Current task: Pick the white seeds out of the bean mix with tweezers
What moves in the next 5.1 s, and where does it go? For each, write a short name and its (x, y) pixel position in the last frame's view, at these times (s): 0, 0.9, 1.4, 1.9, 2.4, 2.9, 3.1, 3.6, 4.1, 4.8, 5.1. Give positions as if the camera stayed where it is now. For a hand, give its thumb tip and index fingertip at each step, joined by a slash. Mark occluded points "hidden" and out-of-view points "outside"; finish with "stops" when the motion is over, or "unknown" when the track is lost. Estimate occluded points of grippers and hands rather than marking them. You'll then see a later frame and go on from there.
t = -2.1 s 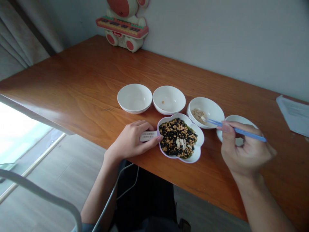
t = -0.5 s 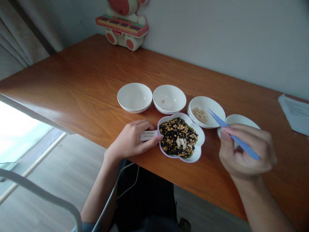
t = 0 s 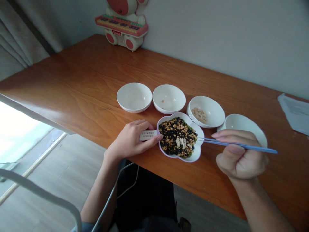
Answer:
blue tweezers: (237, 145) (205, 148) (243, 139) (237, 125) (222, 132) (214, 135) (212, 132) (222, 143) (217, 137) (224, 139) (224, 139)
white seed: hidden (184, 146) (207, 128) hidden hidden hidden hidden hidden hidden hidden hidden
right hand: (223, 142)/(214, 140) (199, 147)/(194, 146) (229, 135)/(221, 128) (227, 128)/(237, 116) (211, 131)/(216, 124) (207, 134)/(210, 131) (209, 134)/(208, 132) (206, 135)/(208, 130) (207, 133)/(207, 126) (206, 134)/(207, 125) (202, 136)/(202, 135)

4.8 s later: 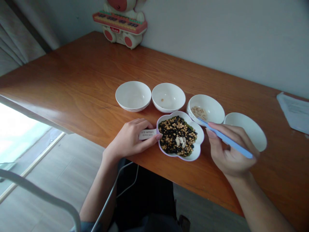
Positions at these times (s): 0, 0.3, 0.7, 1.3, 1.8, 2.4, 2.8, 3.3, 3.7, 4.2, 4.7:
blue tweezers: (224, 138) (224, 138) (213, 139) (208, 138) (208, 139) (208, 140) (207, 140) (206, 140) (245, 140) (245, 133) (217, 139)
white seed: hidden hidden hidden hidden (184, 139) (187, 136) (187, 137) (188, 137) (209, 122) hidden hidden
right hand: (206, 132)/(208, 124) (202, 135)/(202, 134) (196, 137)/(199, 138) (193, 138)/(197, 138) (193, 138)/(197, 139) (194, 137)/(196, 138) (193, 137)/(195, 138) (195, 137)/(194, 137) (220, 131)/(221, 122) (224, 126)/(224, 118) (202, 136)/(200, 139)

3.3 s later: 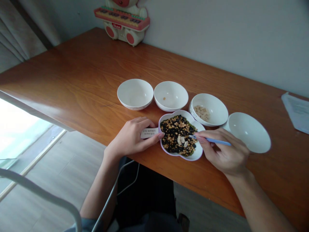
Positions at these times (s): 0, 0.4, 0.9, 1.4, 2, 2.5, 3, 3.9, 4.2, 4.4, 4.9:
blue tweezers: (210, 140) (250, 141) (250, 133) (221, 139) (212, 139) (210, 141) (248, 148) (222, 140) (219, 144) (215, 145) (205, 148)
white seed: (190, 136) (213, 121) hidden hidden hidden hidden hidden hidden hidden hidden hidden
white seed: (186, 144) (186, 144) (186, 144) (186, 144) (186, 144) (185, 144) (203, 128) hidden hidden hidden hidden
right hand: (197, 137)/(196, 137) (224, 131)/(225, 122) (227, 126)/(228, 117) (205, 135)/(202, 139) (195, 139)/(198, 138) (196, 140)/(196, 138) (222, 136)/(221, 130) (208, 135)/(205, 133) (204, 139)/(201, 139) (201, 142)/(197, 142) (192, 145)/(189, 145)

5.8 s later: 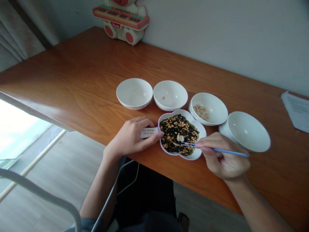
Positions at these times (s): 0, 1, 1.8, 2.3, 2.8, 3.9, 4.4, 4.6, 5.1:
blue tweezers: (214, 150) (201, 152) (246, 134) (216, 139) (208, 140) (253, 133) (208, 140) (206, 138) (200, 142)
right hand: (198, 145)/(195, 147) (189, 147)/(186, 147) (224, 126)/(230, 118) (202, 134)/(200, 135) (195, 136)/(193, 136) (235, 124)/(229, 118) (195, 138)/(193, 134) (194, 137)/(192, 134) (188, 141)/(188, 139)

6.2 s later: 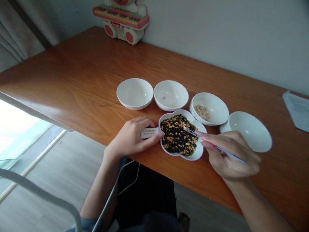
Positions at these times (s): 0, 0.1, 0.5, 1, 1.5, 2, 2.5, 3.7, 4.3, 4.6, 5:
blue tweezers: (215, 146) (216, 148) (231, 134) (223, 140) (232, 155) (225, 153) (220, 126) (180, 81) (182, 76) (192, 86) (215, 95)
white bowl holding white seeds: (209, 109) (209, 109) (209, 109) (209, 109) (209, 109) (209, 109) (211, 107) (178, 72) (169, 66) stops
white bowl with a single bean: (171, 95) (171, 95) (171, 95) (171, 95) (171, 95) (171, 95) (171, 95) (171, 95) (170, 96) (173, 94) (195, 101)
right hand: (201, 141)/(202, 135) (203, 142)/(208, 136) (215, 129)/(226, 120) (213, 133)/(216, 128) (219, 153)/(227, 142) (214, 151)/(212, 146) (209, 125)/(206, 121) (175, 79)/(173, 83) (171, 77)/(171, 77) (185, 86)/(184, 89) (209, 94)/(208, 96)

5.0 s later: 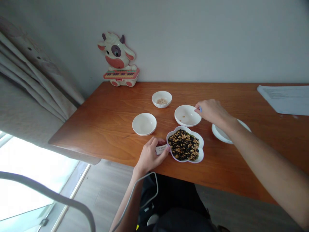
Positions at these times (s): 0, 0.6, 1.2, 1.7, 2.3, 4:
blue tweezers: (200, 109) (164, 120) (168, 126) (160, 97) hidden hidden
white bowl holding white seeds: (162, 99) (162, 99) (162, 99) (160, 99) (141, 108) (142, 117)
white bowl with a single bean: (188, 116) (194, 117) (194, 117) (194, 117) (194, 117) hidden
empty white bowl: (144, 124) (144, 124) (155, 122) (164, 118) stops
right hand: (195, 109)/(196, 110) (162, 125)/(160, 123) (163, 130)/(164, 132) (154, 105)/(157, 103) (139, 121)/(140, 117) unknown

